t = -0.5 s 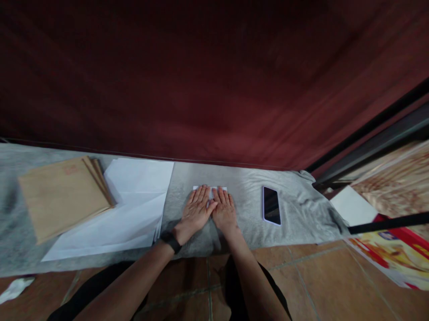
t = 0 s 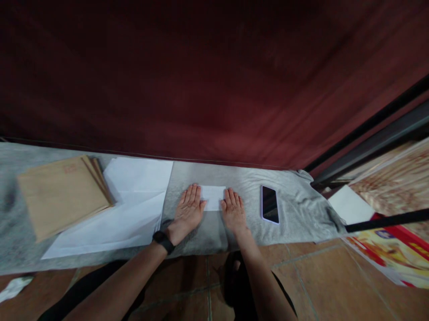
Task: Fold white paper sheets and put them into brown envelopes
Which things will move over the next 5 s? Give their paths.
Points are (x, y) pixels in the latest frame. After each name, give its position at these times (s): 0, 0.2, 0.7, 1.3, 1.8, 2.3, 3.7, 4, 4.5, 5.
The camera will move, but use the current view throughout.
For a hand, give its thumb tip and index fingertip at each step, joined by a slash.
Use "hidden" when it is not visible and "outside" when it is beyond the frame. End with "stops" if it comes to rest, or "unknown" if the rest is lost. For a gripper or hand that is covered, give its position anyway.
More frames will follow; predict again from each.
folded white paper sheet: (210, 198) (210, 198) (209, 195) (210, 198) (211, 195) (214, 190) (207, 197) (208, 200) (208, 201) (206, 198)
left hand: (204, 202)/(199, 189) (200, 201)/(195, 188) (211, 208)/(216, 194) (203, 205)/(201, 190) (205, 202)/(201, 189) (208, 192)/(208, 189) (216, 213)/(210, 194) (209, 211)/(203, 194) (206, 210)/(202, 194) (198, 209)/(202, 196)
right hand: (224, 202)/(226, 191) (228, 204)/(228, 193) (212, 204)/(212, 191) (222, 204)/(226, 192) (227, 197)/(224, 198) (206, 209)/(203, 201) (210, 212)/(208, 198) (216, 209)/(216, 195) (225, 204)/(227, 192) (202, 212)/(204, 198)

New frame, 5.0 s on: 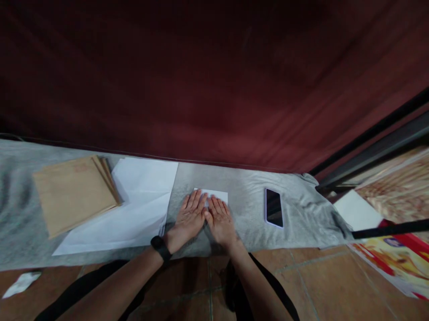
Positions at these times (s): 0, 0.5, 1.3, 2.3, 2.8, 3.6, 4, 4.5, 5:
folded white paper sheet: (210, 200) (210, 203) (208, 202) (210, 203) (210, 203) (212, 201) (211, 203) (210, 201) (225, 192)
left hand: (202, 211)/(206, 197) (201, 206)/(199, 192) (199, 208)/(198, 193) (205, 232)/(207, 211) (204, 234)/(200, 211) (212, 213)/(212, 197) (201, 206)/(199, 192) (196, 197)/(193, 187) (209, 199)/(207, 191)
right hand: (206, 214)/(208, 199) (219, 208)/(222, 195) (205, 219)/(206, 204) (219, 216)/(220, 202) (216, 217)/(215, 202) (207, 224)/(207, 209) (218, 217)/(222, 203) (214, 217)/(221, 201) (232, 199)/(222, 196)

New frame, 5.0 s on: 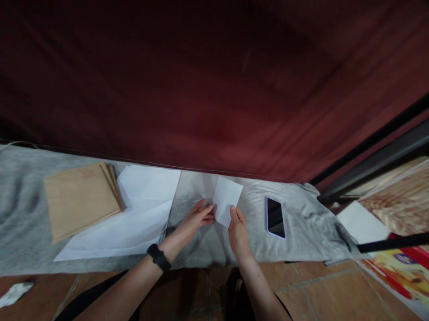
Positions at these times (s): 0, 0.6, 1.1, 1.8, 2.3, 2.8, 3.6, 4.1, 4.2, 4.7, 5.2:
folded white paper sheet: (227, 201) (214, 214) (212, 215) (210, 213) (210, 214) (212, 216) (209, 212) (210, 215) stops
left hand: (211, 207)/(208, 199) (202, 210)/(206, 200) (206, 213)/(206, 203) (219, 234)/(222, 218) (216, 232)/(217, 215) (205, 222)/(201, 205) (215, 229)/(218, 212) (205, 219)/(206, 204) (205, 219)/(204, 203) stops
right hand: (233, 207)/(224, 204) (235, 211)/(234, 212) (231, 220)/(228, 216) (215, 225)/(215, 211) (219, 225)/(222, 211) (223, 225)/(227, 211) (217, 220)/(217, 207) (217, 216)/(222, 203) (218, 215)/(223, 203) (227, 216)/(230, 203) (220, 229)/(225, 212)

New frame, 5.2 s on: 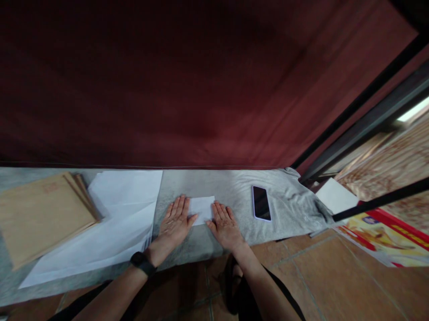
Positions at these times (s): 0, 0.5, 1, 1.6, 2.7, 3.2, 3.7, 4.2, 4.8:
folded white paper sheet: (197, 211) (198, 211) (196, 212) (212, 197) (203, 208) (206, 208) (207, 209) (208, 209) (205, 205)
left hand: (195, 216)/(187, 200) (193, 214)/(187, 199) (183, 208)/(178, 196) (186, 201)/(189, 197) (184, 206)/(180, 186) (204, 218)/(205, 204) (208, 225)/(208, 211) (204, 212)/(202, 202) (200, 214)/(200, 199)
right hand: (209, 223)/(213, 206) (205, 227)/(209, 208) (200, 228)/(206, 210) (216, 206)/(210, 202) (219, 210)/(222, 210) (219, 216)/(220, 220) (226, 213)/(223, 217) (227, 206)/(227, 207) (206, 210)/(208, 199)

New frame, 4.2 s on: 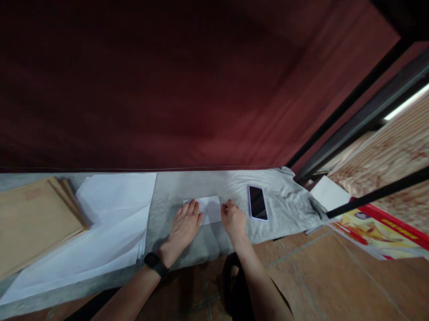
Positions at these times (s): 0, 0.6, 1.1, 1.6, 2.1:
left hand: (200, 214)/(198, 204) (196, 216)/(195, 201) (193, 220)/(185, 204) (192, 223)/(193, 208) (190, 224)/(192, 209)
right hand: (224, 207)/(223, 208) (202, 212)/(204, 200) (205, 210)/(212, 198) (205, 210)/(213, 198) (197, 218)/(198, 204)

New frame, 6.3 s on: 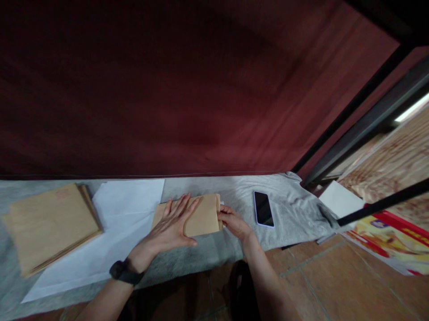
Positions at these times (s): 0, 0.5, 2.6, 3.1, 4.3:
folded white paper sheet: (212, 217) (212, 217) (212, 217) (212, 217) (203, 216)
brown envelope: (188, 217) (186, 216) (193, 223) (194, 214) (144, 202)

